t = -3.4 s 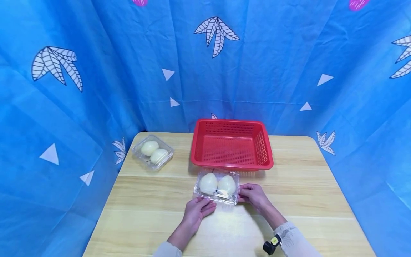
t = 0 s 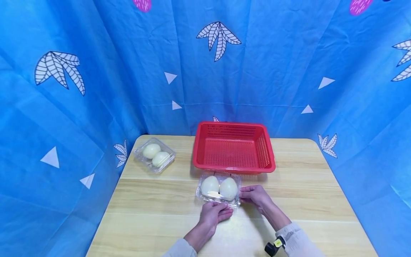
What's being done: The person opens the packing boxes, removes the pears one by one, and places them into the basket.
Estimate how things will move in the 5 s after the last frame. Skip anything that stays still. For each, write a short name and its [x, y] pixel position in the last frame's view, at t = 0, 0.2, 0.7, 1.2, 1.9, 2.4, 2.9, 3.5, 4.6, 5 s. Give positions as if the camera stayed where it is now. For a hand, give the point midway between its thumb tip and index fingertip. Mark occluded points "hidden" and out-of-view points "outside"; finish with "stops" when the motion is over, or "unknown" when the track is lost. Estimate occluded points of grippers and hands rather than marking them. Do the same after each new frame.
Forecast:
left hand: [224, 205] [224, 205] [224, 205] [224, 204] [224, 204] [223, 204] [223, 204] [211, 200] [196, 191] [197, 191]
right hand: [237, 195] [237, 196] [237, 198] [237, 197] [238, 197] [235, 196] [234, 195] [235, 194] [236, 192] [239, 187]

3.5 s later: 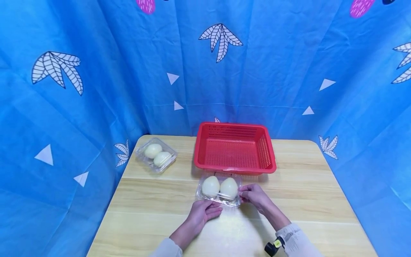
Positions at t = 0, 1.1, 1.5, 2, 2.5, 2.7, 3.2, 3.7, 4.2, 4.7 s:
left hand: [212, 201] [197, 192] [198, 192] [198, 186] [199, 187] [199, 187] [199, 188] [199, 190] stops
right hand: [236, 195] [237, 194] [240, 188] [240, 187] [242, 184] [241, 183] [241, 178] [241, 178] [240, 189] [241, 192]

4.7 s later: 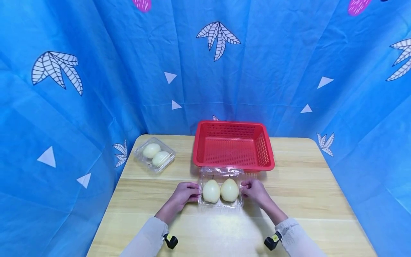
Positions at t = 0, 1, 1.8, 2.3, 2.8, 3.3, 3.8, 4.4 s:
pale yellow pear: [230, 191] [230, 191] [229, 191] [228, 191] [229, 191] [229, 189] [234, 187] [244, 186]
right hand: [240, 190] [239, 189] [226, 189] [226, 191] [224, 192] [226, 189] [229, 186] [238, 186]

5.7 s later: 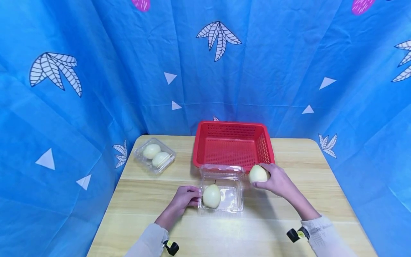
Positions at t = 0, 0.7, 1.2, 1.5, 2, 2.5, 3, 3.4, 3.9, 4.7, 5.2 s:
pale yellow pear: [258, 176] [263, 159] [259, 156] [255, 155] [252, 157] [251, 157] [250, 158] [250, 158] [252, 159] stops
right hand: [254, 176] [259, 155] [255, 152] [250, 152] [246, 157] [246, 158] [246, 161] [246, 161] [248, 161] [250, 157] [251, 161]

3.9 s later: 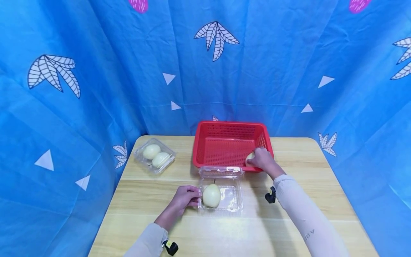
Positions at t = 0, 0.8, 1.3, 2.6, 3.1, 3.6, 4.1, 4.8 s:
right hand: [248, 161] [249, 156] [250, 161] [243, 181] [233, 188] [224, 190] [213, 193] [206, 195]

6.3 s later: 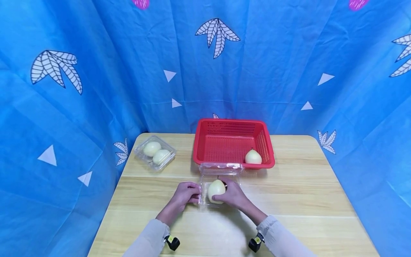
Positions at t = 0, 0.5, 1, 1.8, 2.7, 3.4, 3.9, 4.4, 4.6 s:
pale yellow pear: [216, 191] [222, 191] [231, 191] [245, 191] [262, 184] [263, 170] [259, 160] [254, 153] [250, 150]
right hand: [212, 191] [218, 190] [225, 189] [239, 189] [257, 181] [259, 164] [255, 154] [251, 146] [247, 144]

